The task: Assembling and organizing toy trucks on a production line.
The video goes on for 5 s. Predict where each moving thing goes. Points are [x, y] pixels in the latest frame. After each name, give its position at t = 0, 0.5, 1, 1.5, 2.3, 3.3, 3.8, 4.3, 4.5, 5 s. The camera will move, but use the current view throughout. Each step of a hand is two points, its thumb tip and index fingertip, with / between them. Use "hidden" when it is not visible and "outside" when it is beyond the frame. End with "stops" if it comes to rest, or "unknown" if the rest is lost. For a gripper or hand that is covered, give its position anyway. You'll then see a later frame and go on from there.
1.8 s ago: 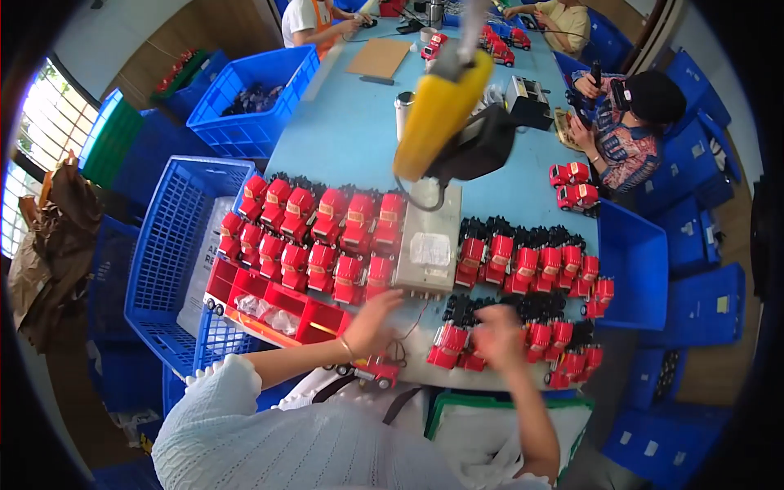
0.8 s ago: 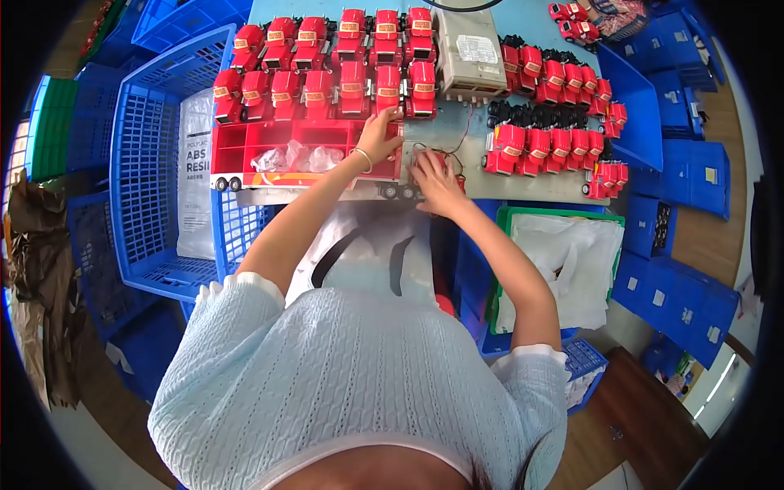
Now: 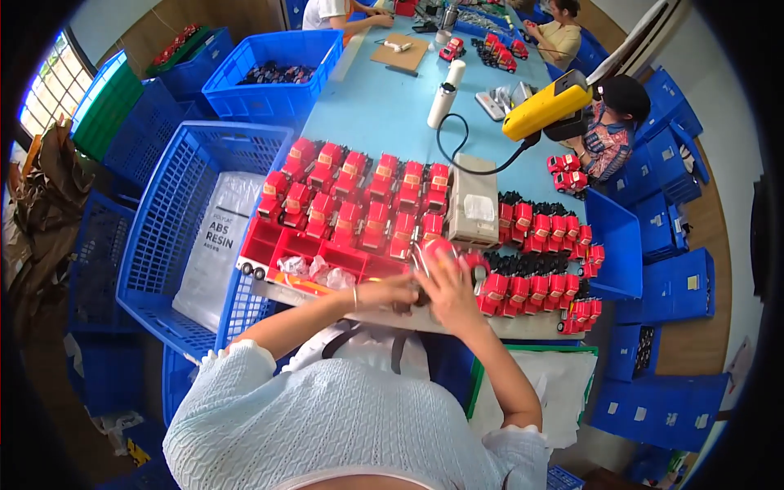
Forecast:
red toy truck cab: [443, 265] [378, 218] [374, 222] [384, 231] [384, 265] [369, 256] [366, 280] [361, 283] [359, 285] [359, 303]
left hand: [417, 296]/[424, 289] [339, 241]/[376, 241] [338, 247]/[371, 245] [357, 277]/[369, 255] [330, 295]/[346, 248] [372, 257]/[365, 192] [381, 277]/[366, 224] [358, 287]/[355, 226] [354, 285]/[355, 232] [346, 263]/[354, 249]
right hand: [432, 291]/[427, 277] [409, 266]/[389, 247] [405, 275]/[379, 244] [433, 260]/[430, 246] [444, 252]/[413, 237] [405, 266]/[397, 255] [394, 292]/[388, 284] [396, 289]/[387, 283] [390, 293]/[388, 283] [413, 278]/[427, 270]

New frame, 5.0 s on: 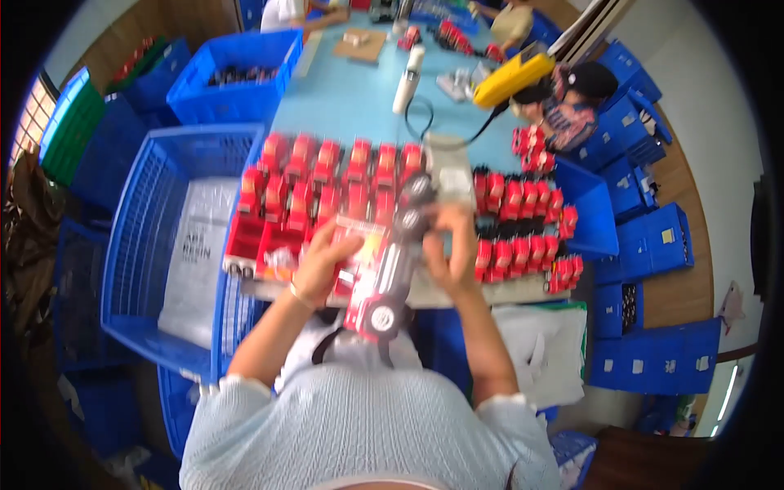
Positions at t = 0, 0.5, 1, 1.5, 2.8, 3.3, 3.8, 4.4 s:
red toy truck cab: [381, 263] [373, 256] [411, 226] [491, 268] [461, 256] [285, 254] [268, 242] [268, 242]
white wrapping paper sheet: [535, 355] [535, 355] [535, 355] [535, 355] [520, 321] [397, 262] [326, 244] [340, 231]
left hand: [358, 231]/[361, 218] [367, 221]/[363, 208] [396, 227]/[384, 192] [479, 257]/[470, 236] [453, 258]/[442, 230] [276, 243]/[263, 240] [315, 248]/[306, 227] [298, 211]/[303, 201]
right hand: [428, 233]/[440, 223] [418, 219]/[433, 217] [404, 251]/[419, 212] [544, 309]/[553, 310] [538, 322]/[537, 318] [396, 245]/[401, 227] [326, 221]/[338, 208] [410, 231]/[413, 225]

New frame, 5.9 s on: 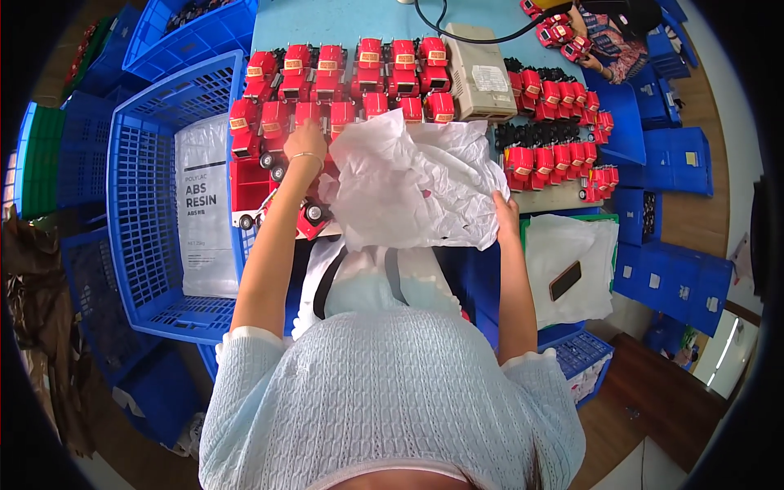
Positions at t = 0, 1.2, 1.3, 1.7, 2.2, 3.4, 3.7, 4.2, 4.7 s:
red toy truck cab: [300, 208] [373, 176] [382, 177] [368, 188] [346, 202] [247, 195] hidden hidden hidden
white wrapping paper sheet: [414, 181] [450, 179] [445, 177] [391, 161] [331, 181] [225, 172] [153, 135] [242, 124] [248, 128]
left hand: [320, 136]/[312, 133] [335, 181]/[339, 162] [354, 177]/[357, 162] [336, 188]/[331, 180] [331, 196]/[324, 181] [199, 187]/[227, 179] [192, 185]/[198, 185] [252, 218]/[242, 214] [238, 215]/[232, 212]
right hand: [496, 192]/[494, 195] [501, 184]/[495, 180] [500, 181]/[493, 175] [383, 172]/[368, 164] [342, 249]/[337, 230] [225, 169]/[240, 156] [171, 130]/[166, 123] [245, 121]/[245, 124] [195, 128]/[180, 132]

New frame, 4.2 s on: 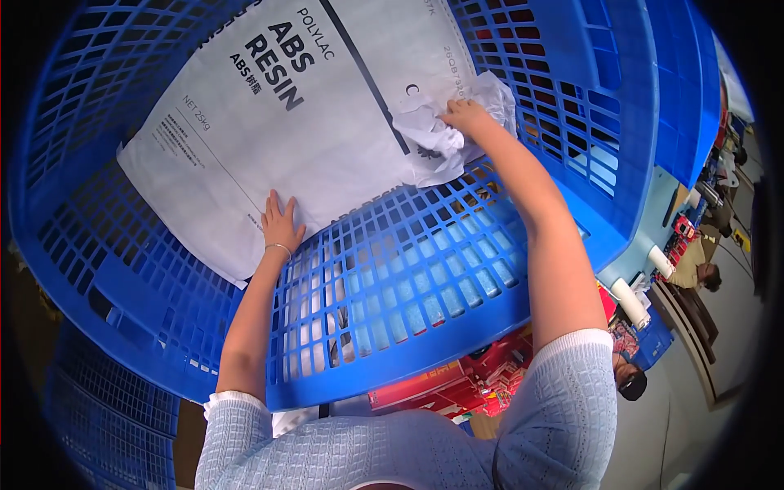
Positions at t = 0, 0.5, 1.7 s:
white wrapping paper sheet: [451, 129] [447, 147] [447, 147]
left hand: [303, 228]/[292, 200] [300, 229]/[291, 204] outside
right hand: [455, 130]/[445, 121] [500, 167]/[493, 126] outside

